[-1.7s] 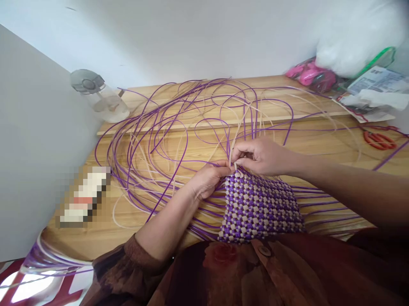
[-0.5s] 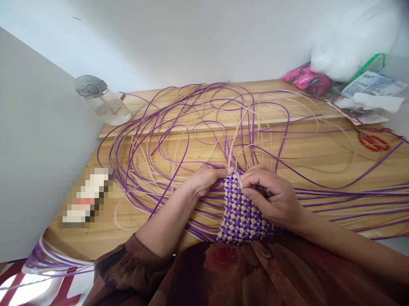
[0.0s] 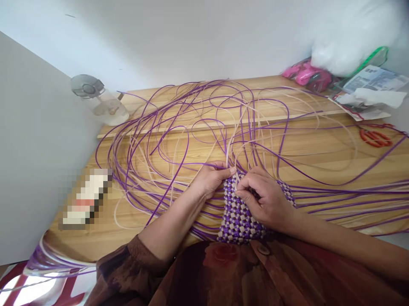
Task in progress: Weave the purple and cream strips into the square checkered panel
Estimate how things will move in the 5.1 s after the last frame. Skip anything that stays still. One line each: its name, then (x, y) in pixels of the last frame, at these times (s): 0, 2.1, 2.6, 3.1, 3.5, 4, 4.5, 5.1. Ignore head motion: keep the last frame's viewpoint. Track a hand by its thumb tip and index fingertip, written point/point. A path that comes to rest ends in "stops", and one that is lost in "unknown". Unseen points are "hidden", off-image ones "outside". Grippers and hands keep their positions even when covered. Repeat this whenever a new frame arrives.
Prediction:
purple weaving strip: hidden (271, 64) (227, 161) (223, 163) (218, 171) (213, 157) (231, 155) (240, 155)
left hand: (243, 171)/(233, 173) (235, 172)/(229, 169) (236, 173)/(232, 169) (235, 177)/(231, 168) (234, 177)/(232, 169) (236, 177)/(232, 168) (235, 170)/(229, 167) (234, 167)/(225, 171)
right hand: (240, 189)/(243, 194) (270, 50)/(267, 69) (224, 160)/(232, 163) (224, 165)/(224, 166) (221, 170)/(227, 170) (217, 166)/(221, 168) (227, 157)/(233, 160) (241, 144)/(234, 144)

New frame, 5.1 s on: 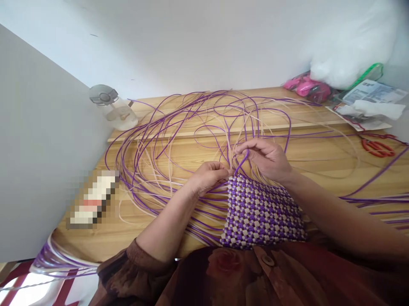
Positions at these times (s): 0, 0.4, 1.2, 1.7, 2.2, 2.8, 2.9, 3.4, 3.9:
purple weaving strip: (243, 161) (242, 169) (234, 165) (234, 169) (233, 167) stops
left hand: (237, 172)/(229, 176) (241, 176)/(229, 184) (245, 176)/(234, 179) (246, 178)/(233, 178) (244, 176)/(232, 179) (246, 177)/(235, 177) (246, 177)/(235, 176) (243, 171)/(231, 176) (244, 169)/(232, 176)
right hand: (245, 150)/(237, 150) (247, 177)/(239, 180) (236, 166)/(235, 171) (236, 166)/(234, 170) (233, 159)/(226, 163) (230, 159)/(232, 161) (235, 159)/(237, 160) (241, 171)/(250, 179) (243, 174)/(255, 179)

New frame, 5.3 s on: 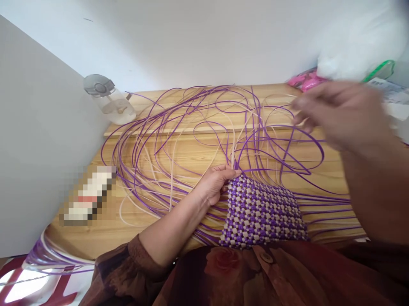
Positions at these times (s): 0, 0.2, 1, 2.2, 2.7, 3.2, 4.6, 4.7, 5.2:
purple weaving strip: hidden hidden (237, 164) hidden hidden hidden (245, 182) (243, 182) (239, 184)
right hand: (278, 117)/(273, 123) (267, 173)/(256, 168) (240, 164)/(242, 161) unknown

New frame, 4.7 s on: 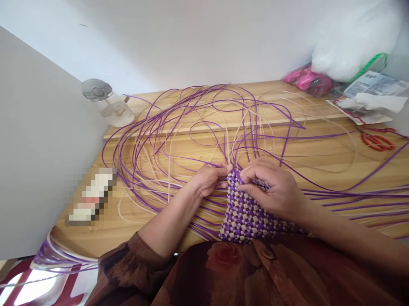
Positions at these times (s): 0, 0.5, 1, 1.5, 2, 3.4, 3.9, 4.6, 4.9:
purple weaving strip: (240, 178) (236, 180) (235, 184) (242, 180) (239, 123) hidden hidden hidden hidden
cream weaving strip: hidden hidden hidden hidden hidden (233, 156) (233, 156) (253, 192) (242, 192)
left hand: (238, 167)/(230, 172) (236, 166)/(232, 172) (243, 166)/(231, 174) (239, 162)/(232, 172) (240, 168)/(231, 174) (240, 173)/(226, 169) (238, 179)/(226, 185) (243, 171)/(229, 176) (243, 174)/(231, 176)
right hand: (243, 189)/(249, 190) (238, 192)/(238, 192) (236, 194)/(248, 206) (226, 157)/(235, 164) (238, 127)/(244, 133) (232, 149)/(231, 143) (241, 159)/(233, 157) (234, 184)/(229, 178) (233, 156)/(221, 160)

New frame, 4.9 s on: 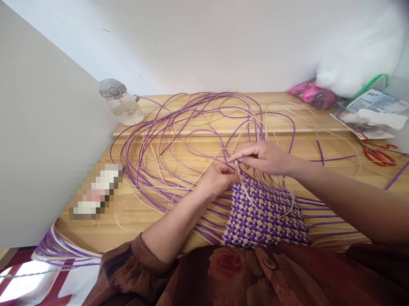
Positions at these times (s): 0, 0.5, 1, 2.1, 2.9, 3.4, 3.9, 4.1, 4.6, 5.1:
cream weaving strip: (248, 196) (247, 193) (246, 191) (248, 196) (246, 201) (247, 201) (243, 202) (240, 201) (243, 203) (261, 150)
purple weaving strip: hidden hidden hidden (237, 152) (245, 165) (245, 168) (248, 171) (251, 174) (256, 177) hidden
left hand: (250, 178)/(237, 179) (247, 176)/(235, 181) (248, 177)/(236, 182) (248, 175)/(242, 181) (248, 175)/(239, 172) (249, 175)/(239, 172) (247, 168)/(237, 174) stops
right hand: (241, 160)/(228, 163) (231, 164)/(216, 162) (219, 158)/(208, 153) (240, 158)/(237, 162) (246, 158)/(251, 164) (243, 164)/(248, 172) (243, 168)/(251, 175) (249, 171)/(261, 177) (258, 178)/(264, 181) (245, 166)/(244, 167)

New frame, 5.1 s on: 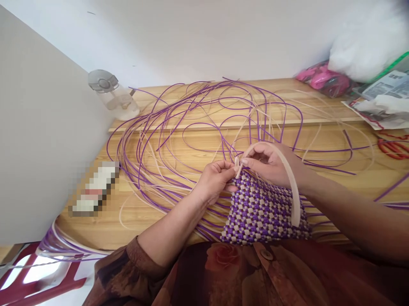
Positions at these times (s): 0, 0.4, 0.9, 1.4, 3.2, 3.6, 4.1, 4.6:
cream weaving strip: (262, 144) (258, 143) (278, 129) hidden hidden hidden hidden hidden
purple weaving strip: hidden hidden hidden (257, 171) (222, 157) (217, 161) (215, 168) (211, 165)
left hand: (247, 167)/(237, 171) (248, 169)/(235, 172) (241, 170)/(234, 172) (240, 169)/(234, 171) (242, 170)/(237, 172) (243, 170)/(239, 168) (240, 170)/(237, 166) (236, 169)/(237, 167)
right hand: (244, 162)/(243, 164) (239, 158)/(242, 160) (274, 110)/(280, 122) (265, 175)/(256, 176) (214, 133)/(232, 137) (227, 163)/(226, 166) (222, 164)/(220, 170) (211, 151)/(216, 153)

